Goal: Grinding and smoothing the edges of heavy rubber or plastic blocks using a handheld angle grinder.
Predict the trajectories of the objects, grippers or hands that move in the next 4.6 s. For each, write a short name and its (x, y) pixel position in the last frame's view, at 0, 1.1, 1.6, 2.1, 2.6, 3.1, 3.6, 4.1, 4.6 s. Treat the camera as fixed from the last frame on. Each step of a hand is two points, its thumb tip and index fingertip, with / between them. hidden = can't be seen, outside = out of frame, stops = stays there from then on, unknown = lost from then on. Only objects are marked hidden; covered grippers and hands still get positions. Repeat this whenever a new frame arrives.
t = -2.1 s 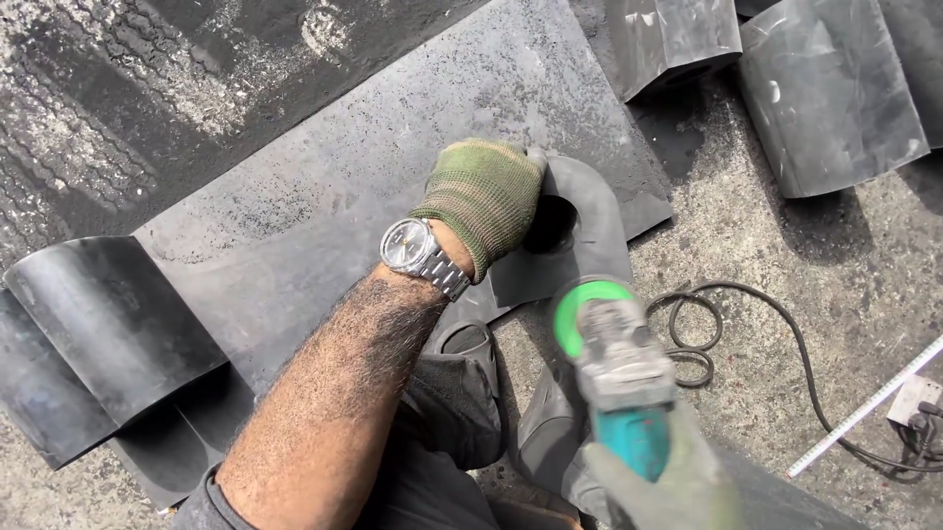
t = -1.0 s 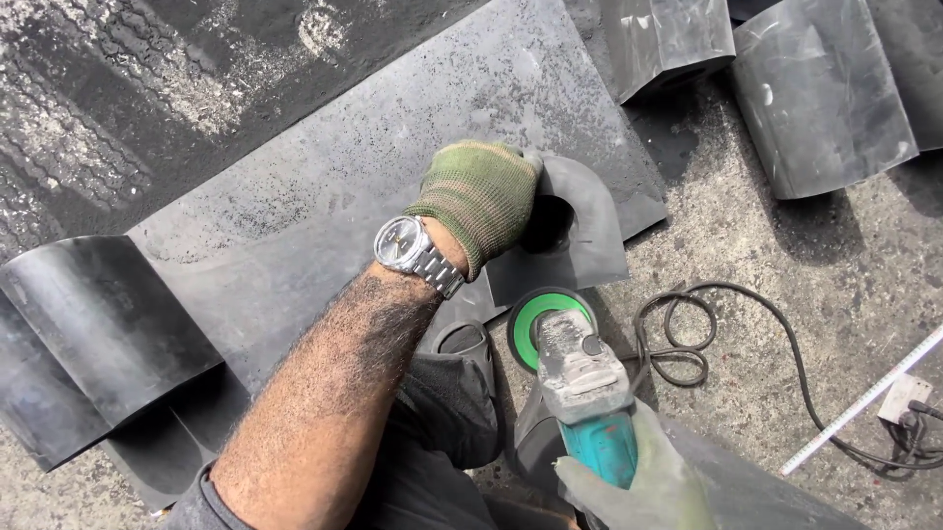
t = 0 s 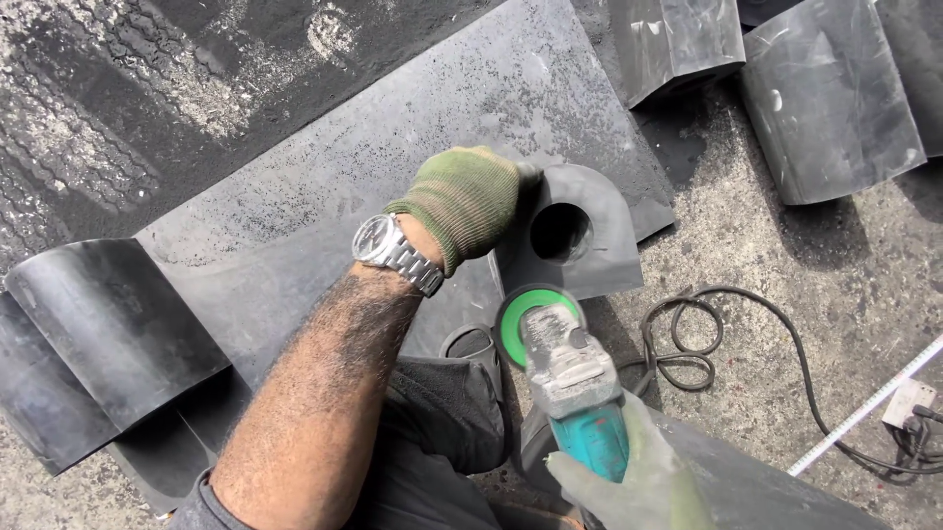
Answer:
teal angle grinder with green disc: (576, 383) (619, 355) (629, 342) (650, 358) (657, 363) (682, 367) (738, 369) (641, 373) (616, 371)
left hand: (512, 196)/(531, 179) (497, 211)/(524, 199) (495, 207)/(530, 191) (510, 207)/(519, 203) (509, 213)/(511, 206) (512, 210)/(508, 207) (519, 205)/(510, 204) (510, 210)/(508, 207) (512, 210)/(521, 202)
right hand: (566, 454)/(621, 395) (582, 437)/(634, 381) (587, 427)/(649, 371) (604, 432)/(661, 390) (604, 432)/(655, 396) (625, 431)/(682, 399) (683, 433)/(720, 404) (605, 446)/(658, 397) (587, 446)/(650, 393)

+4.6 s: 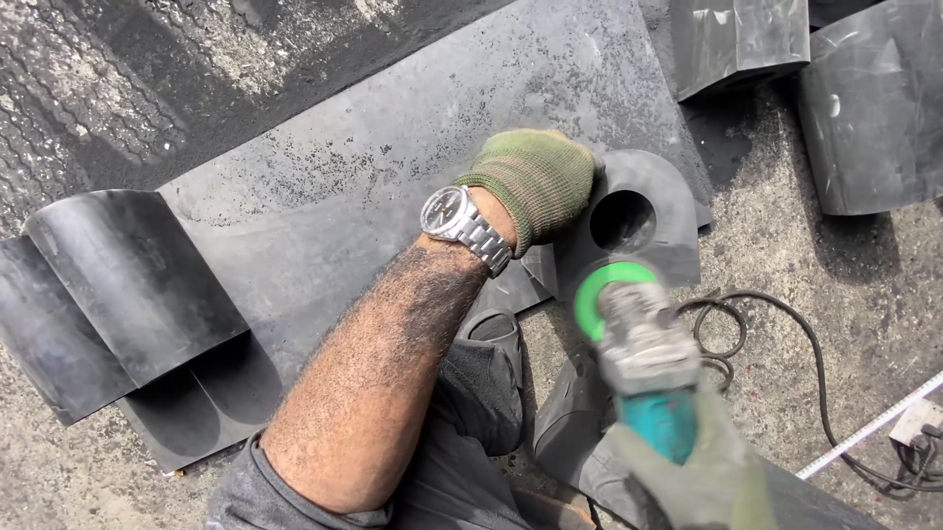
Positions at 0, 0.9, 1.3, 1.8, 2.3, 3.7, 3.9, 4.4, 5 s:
teal angle grinder with green disc: (650, 364) (657, 343) (674, 342) (669, 343) (643, 353) (702, 358) (633, 372) (637, 374) (692, 339)
right hand: (617, 434)/(680, 389) (613, 414)/(669, 364) (625, 410)/(707, 363) (624, 410)/(686, 371) (610, 417)/(690, 365) (647, 427)/(696, 386) (614, 438)/(695, 381) (612, 438)/(693, 386) (636, 416)/(687, 373)

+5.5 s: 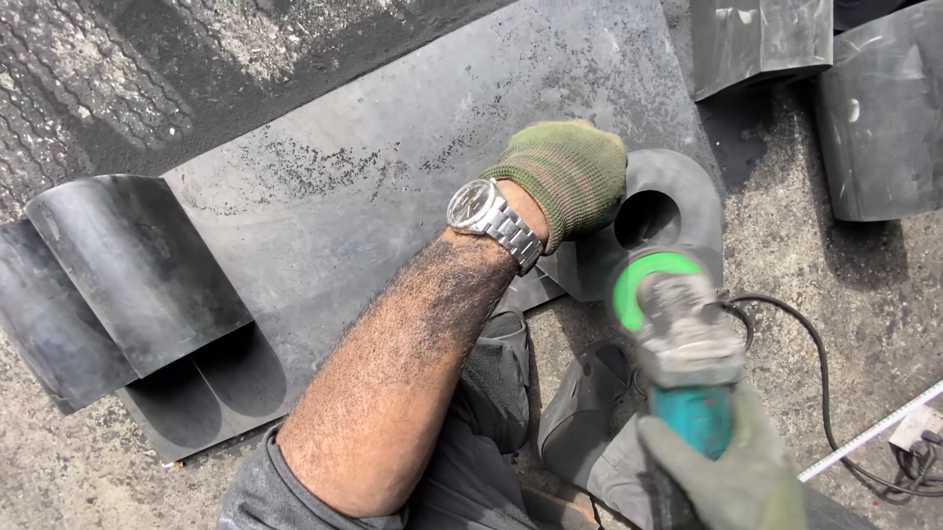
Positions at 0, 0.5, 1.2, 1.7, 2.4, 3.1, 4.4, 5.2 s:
teal angle grinder with green disc: (691, 358) (688, 364) (682, 343) (744, 348) (663, 354) (681, 379) (672, 413) (716, 383)
dark D-shaped rubber block with round hole: (650, 225) (650, 228) (651, 226) (655, 226) (652, 226) (655, 223) (623, 236) (623, 238)
right hand: (647, 428)/(703, 381) (646, 433)/(714, 386) (642, 422)/(692, 376) (672, 423)/(717, 381) (644, 417)/(690, 371) (646, 447)/(712, 396) (655, 463)/(692, 397) (678, 437)/(714, 384)

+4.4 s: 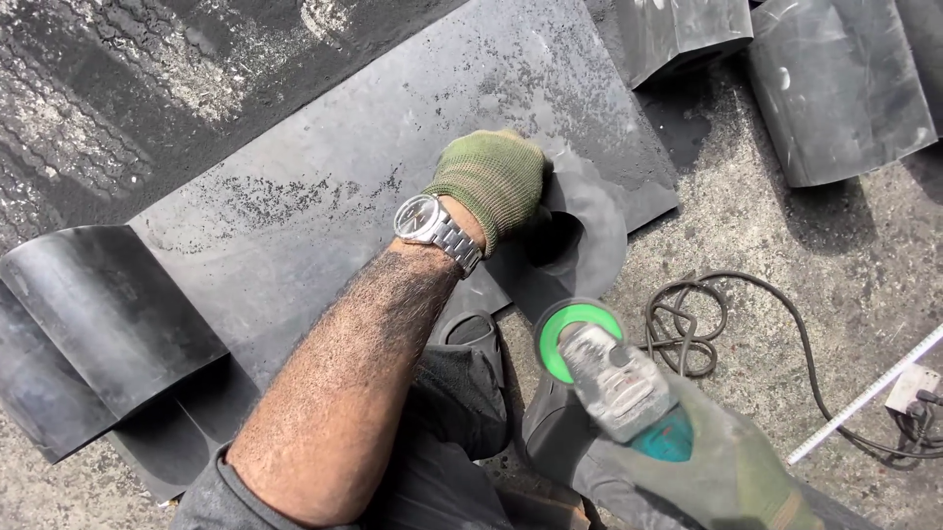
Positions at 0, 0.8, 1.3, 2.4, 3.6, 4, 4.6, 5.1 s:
teal angle grinder with green disc: (631, 400) (667, 365) (652, 385) (607, 395) (681, 328) (700, 322) (782, 315) (659, 387)
dark D-shaped rubber block with round hole: (557, 236) (557, 237) (557, 237) (559, 237) (558, 242) (561, 242) (552, 242) (550, 257)
left hand: (530, 186)/(528, 180) (527, 190)/(519, 180) (526, 187)/(520, 180) (528, 191)/(522, 186) (526, 192)/(530, 184) (532, 209)/(521, 193) (533, 198)/(528, 186) (563, 229)/(588, 207)
right hand: (614, 452)/(651, 383) (632, 423)/(670, 367) (625, 439)/(663, 386) (604, 436)/(638, 372) (639, 410)/(678, 356) (659, 392)/(692, 344) (724, 369)/(764, 339) (635, 431)/(678, 358)

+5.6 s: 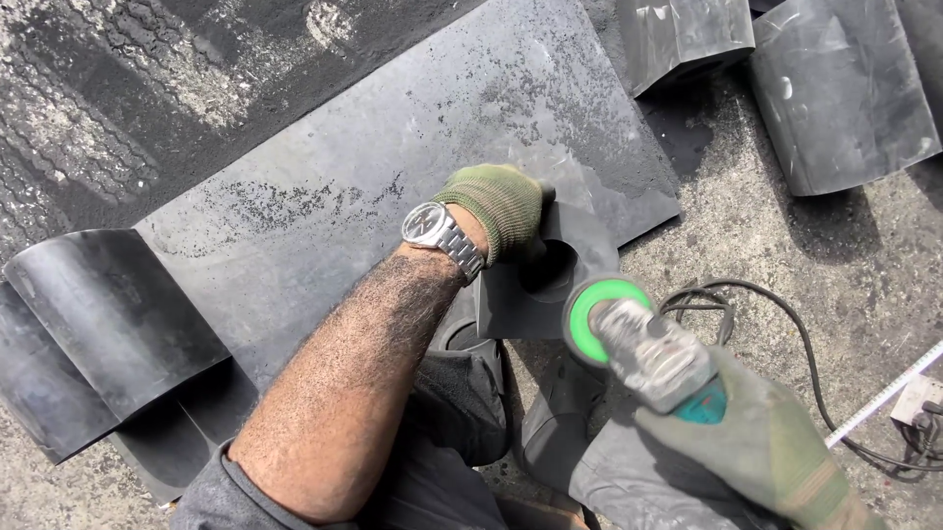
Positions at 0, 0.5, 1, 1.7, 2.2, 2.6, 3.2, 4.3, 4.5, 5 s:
teal angle grinder with green disc: (669, 370) (683, 339) (667, 352) (671, 358) (684, 349) (667, 371) (755, 329) (678, 362) (608, 423) (624, 420)
left hand: (532, 229)/(539, 202) (531, 228)/(539, 206) (534, 243)/(536, 208) (529, 250)/(534, 208) (521, 225)/(533, 203) (524, 236)/(531, 207) (502, 230)/(487, 220) (534, 221)/(517, 195) (531, 217)/(518, 195) (526, 211)/(516, 195)
right hand: (638, 424)/(675, 369) (647, 401)/(687, 352) (640, 412)/(677, 351) (639, 414)/(666, 359) (652, 412)/(689, 362) (646, 433)/(675, 376) (707, 395)/(739, 354) (638, 420)/(674, 366) (602, 469)/(636, 395) (623, 468)/(655, 392)

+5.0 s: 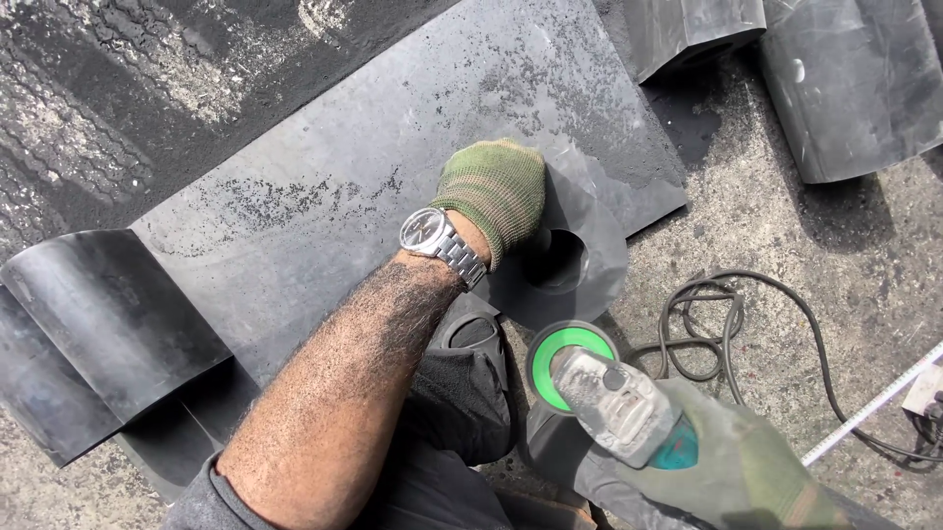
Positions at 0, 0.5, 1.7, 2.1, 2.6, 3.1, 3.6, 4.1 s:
teal angle grinder with green disc: (632, 418) (651, 414) (627, 411) (625, 402) (626, 398) (649, 390) (660, 373) (690, 369)
dark D-shaped rubber block with round hole: (558, 250) (554, 253) (535, 260) stops
left hand: (532, 206)/(521, 189) (530, 205)/(520, 186) (532, 185)/(537, 181) (531, 189)/(537, 183) (530, 194)/(538, 191) (531, 200)/(534, 203) (532, 207)/(539, 204) (529, 209)/(538, 205)
right hand: (632, 467)/(664, 389) (650, 460)/(680, 384) (619, 463)/(650, 378) (617, 454)/(652, 381) (624, 438)/(657, 370) (636, 440)/(669, 366) (642, 434)/(675, 372) (657, 436)/(685, 374)

